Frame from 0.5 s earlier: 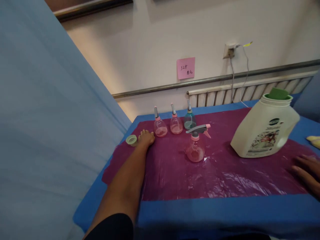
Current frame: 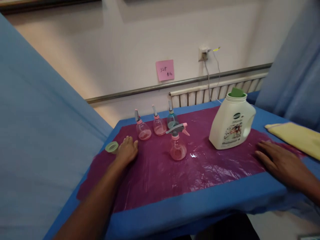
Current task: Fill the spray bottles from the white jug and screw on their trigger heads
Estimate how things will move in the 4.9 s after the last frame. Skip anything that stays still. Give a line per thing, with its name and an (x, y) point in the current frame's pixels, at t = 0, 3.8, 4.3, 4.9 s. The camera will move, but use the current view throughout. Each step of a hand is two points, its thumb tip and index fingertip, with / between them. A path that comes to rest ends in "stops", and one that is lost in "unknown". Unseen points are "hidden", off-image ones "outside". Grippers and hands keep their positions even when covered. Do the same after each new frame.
left hand: (136, 142)/(132, 138) (130, 179)/(128, 163) (120, 174)/(117, 164) (133, 164)/(129, 154)

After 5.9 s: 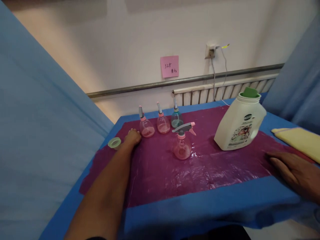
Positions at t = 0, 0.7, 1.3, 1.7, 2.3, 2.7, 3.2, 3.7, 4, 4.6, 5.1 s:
right hand: (271, 162)/(266, 158) (242, 154)/(237, 149) (193, 134)/(190, 127) (187, 138)/(186, 129) (188, 136)/(185, 130) (194, 134)/(197, 119) (195, 135)/(203, 115) (187, 146)/(186, 128) (187, 146)/(186, 128) (187, 143)/(186, 139) (180, 151)/(179, 134)

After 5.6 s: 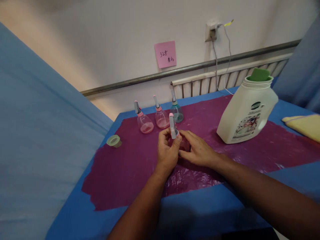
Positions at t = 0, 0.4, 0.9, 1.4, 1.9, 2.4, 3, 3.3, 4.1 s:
grey and pink trigger head: (173, 127) (175, 125) (173, 125) (173, 125) (173, 124) (170, 123) (169, 123) (170, 123) (89, 129)
left hand: (179, 135)/(174, 130) (176, 134)/(168, 124) (178, 133)/(162, 120) (176, 133)/(165, 120) (178, 132)/(164, 122) (177, 132)/(165, 123) (176, 132)/(167, 126) (178, 129)/(172, 126) (125, 128)/(109, 121)

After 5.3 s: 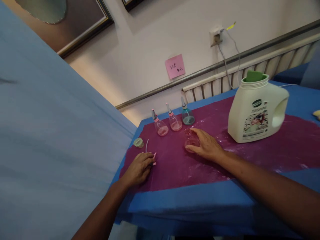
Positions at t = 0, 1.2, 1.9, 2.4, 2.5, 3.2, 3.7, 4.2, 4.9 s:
clear pink spray bottle: (191, 141) (184, 138) (186, 138) (184, 139) (184, 139) (181, 139) stops
white jug with green spout: (257, 111) (257, 111) (253, 112) (251, 112) (252, 113) (244, 115) (239, 117) (235, 118) (229, 120)
left hand: (149, 167)/(157, 164) (188, 143)/(177, 130) (190, 144)/(179, 130) (189, 144)/(177, 130) (189, 143)/(178, 130) (185, 144)/(175, 131) stops
right hand: (188, 146)/(190, 130) (195, 132)/(195, 118) unknown

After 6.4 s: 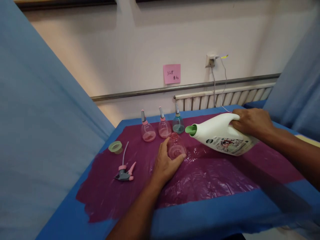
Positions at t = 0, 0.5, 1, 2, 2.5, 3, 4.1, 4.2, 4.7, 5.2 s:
clear pink spray bottle: (177, 148) (173, 146) (171, 146) (165, 146) (163, 146) (165, 148) (166, 149) (166, 148) (164, 147) (163, 147)
white jug with green spout: (222, 135) (220, 136) (221, 132) (218, 133) (217, 133) hidden (214, 136) stops
left hand: (183, 155)/(170, 138) (180, 151)/(166, 136) (177, 151)/(166, 134) (169, 150)/(159, 137) (167, 148)/(157, 137) (169, 150)/(159, 137) (169, 152)/(159, 140) (170, 152)/(160, 140) (168, 151)/(157, 139) (167, 150)/(156, 138)
right hand: (231, 118)/(235, 118) (229, 121)/(231, 119) (232, 117)/(233, 117) (226, 118)/(228, 117) (225, 118)/(228, 118) unknown

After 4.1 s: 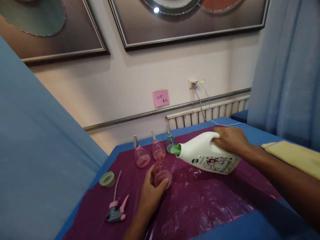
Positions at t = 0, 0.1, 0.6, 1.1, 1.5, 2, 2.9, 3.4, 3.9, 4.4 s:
clear pink spray bottle: (162, 174) (162, 173) (160, 173) (159, 173) (159, 171) (159, 170) (158, 168) (160, 165) stops
left hand: (166, 178)/(155, 165) (166, 178)/(156, 165) (165, 177)/(153, 164) (163, 176)/(152, 164) (164, 177)/(153, 161) (163, 179)/(153, 161) (155, 181)/(159, 158) (154, 179)/(161, 158) (152, 179)/(161, 158) (154, 176)/(161, 158)
right hand: (212, 137)/(215, 137) (213, 137)/(216, 137) (213, 138)/(216, 138) (209, 138)/(214, 137) (210, 137)/(213, 136) (210, 138)/(214, 137) (209, 140)/(212, 138) (210, 139)/(212, 138) (208, 140)/(211, 139) (207, 141)/(211, 140)

